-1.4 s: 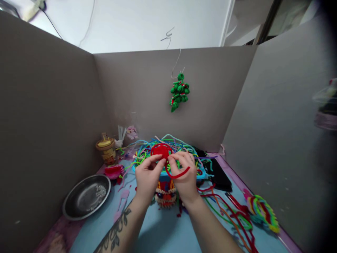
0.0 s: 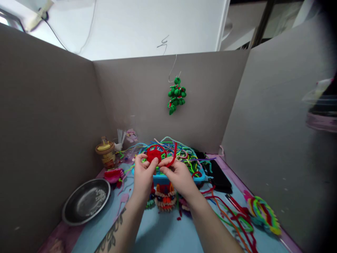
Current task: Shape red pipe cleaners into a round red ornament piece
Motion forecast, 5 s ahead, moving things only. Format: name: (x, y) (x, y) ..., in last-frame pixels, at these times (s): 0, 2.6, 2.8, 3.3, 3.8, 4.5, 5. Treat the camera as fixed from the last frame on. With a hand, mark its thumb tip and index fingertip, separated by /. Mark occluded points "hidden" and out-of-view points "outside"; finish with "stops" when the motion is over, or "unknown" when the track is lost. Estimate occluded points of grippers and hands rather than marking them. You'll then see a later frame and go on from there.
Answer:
round red pipe cleaner ornament piece: (155, 155) (158, 153) (156, 153) (154, 152) (161, 154) stops
left hand: (157, 158)/(148, 158) (159, 162)/(158, 155) (157, 160)/(155, 154) (155, 161)/(156, 155) (160, 164)/(161, 158) (160, 161)/(159, 156) (161, 161)/(160, 156)

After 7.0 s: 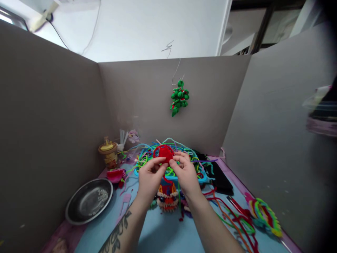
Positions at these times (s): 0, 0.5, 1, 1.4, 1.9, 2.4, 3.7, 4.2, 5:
round red pipe cleaner ornament piece: (164, 154) (164, 154) (162, 153) (162, 154) (166, 157) (164, 154) (165, 161) (170, 154) (162, 155)
left hand: (167, 164)/(165, 161) (167, 165)/(166, 161) (160, 158)/(160, 154) (164, 162)/(161, 159) (167, 164)/(164, 163) (164, 163)/(161, 162) (161, 163)/(155, 160) (166, 166)/(166, 157) (163, 162)/(162, 157)

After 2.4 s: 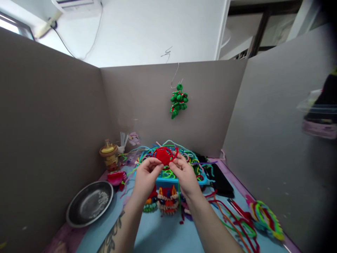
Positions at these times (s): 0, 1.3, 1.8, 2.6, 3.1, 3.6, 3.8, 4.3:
round red pipe cleaner ornament piece: (164, 156) (165, 163) (170, 157) (162, 157) (160, 160) (160, 161) (161, 159) (164, 160)
left hand: (164, 165)/(160, 165) (161, 165)/(155, 162) (166, 168)/(166, 159) (163, 164)/(162, 159) (162, 165)/(162, 161) (161, 165)/(162, 161) (162, 165)/(163, 161) (165, 167)/(167, 164)

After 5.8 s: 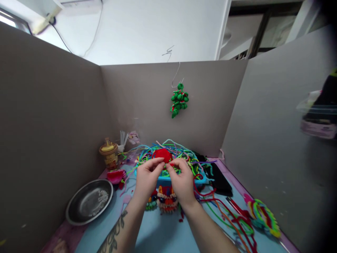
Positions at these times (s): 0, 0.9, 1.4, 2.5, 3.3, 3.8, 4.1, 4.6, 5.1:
round red pipe cleaner ornament piece: (163, 156) (163, 154) (167, 157) (169, 159) (171, 156) (164, 156) (163, 156) (160, 155) (163, 157)
left hand: (164, 164)/(164, 160) (167, 165)/(167, 164) (168, 167)/(169, 166) (169, 167)/(167, 165) (164, 163)/(163, 156) (165, 163)/(163, 157) (163, 162)/(161, 156) (160, 160)/(158, 154) (162, 161)/(161, 155)
right hand: (168, 164)/(169, 168) (170, 161)/(170, 163) (170, 162)/(172, 168) (179, 159)/(180, 163) (179, 156)/(176, 160) (172, 160)/(170, 160) (172, 159)/(171, 160) (176, 158)/(176, 157) (174, 161)/(170, 163)

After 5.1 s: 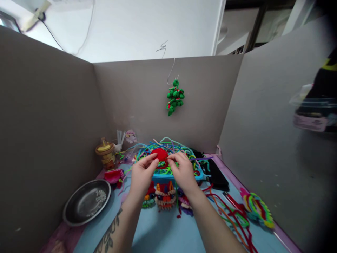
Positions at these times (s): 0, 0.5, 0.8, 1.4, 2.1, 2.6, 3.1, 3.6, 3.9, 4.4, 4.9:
left hand: (158, 160)/(157, 154) (159, 160)/(158, 155) (158, 160)/(157, 154) (159, 161)/(159, 156) (162, 164)/(162, 159) (163, 164)/(164, 159) (164, 163)/(162, 157) (163, 162)/(160, 156) (155, 158)/(152, 152) (160, 161)/(158, 156) (164, 166)/(164, 161)
right hand: (170, 160)/(167, 161) (168, 160)/(166, 160) (167, 160)/(165, 161) (164, 160)/(165, 161) (166, 159)/(169, 159) (166, 161)/(169, 163) (167, 160)/(169, 165) (168, 157)/(168, 164) (167, 163)/(163, 161) (172, 160)/(170, 163) (172, 157)/(174, 159)

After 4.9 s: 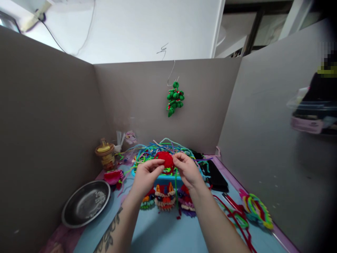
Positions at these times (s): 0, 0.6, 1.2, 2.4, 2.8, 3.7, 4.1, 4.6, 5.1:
round red pipe cleaner ornament piece: (164, 160) (162, 159) (167, 155) (158, 154) (163, 155) (161, 156) (157, 156) (159, 156) (161, 156)
left hand: (165, 166)/(165, 162) (164, 164)/(158, 152) (162, 164)/(157, 154) (160, 162)/(150, 158) (162, 163)/(153, 158) (161, 162)/(153, 156) (157, 159)/(149, 155) (159, 160)/(151, 155) (152, 158)/(147, 152)
right hand: (173, 158)/(174, 160) (169, 159)/(173, 158) (174, 157)/(179, 156) (167, 161)/(165, 159) (166, 160)/(164, 163) (167, 160)/(166, 165) (173, 157)/(167, 157) (166, 162)/(165, 161) (166, 162)/(166, 164)

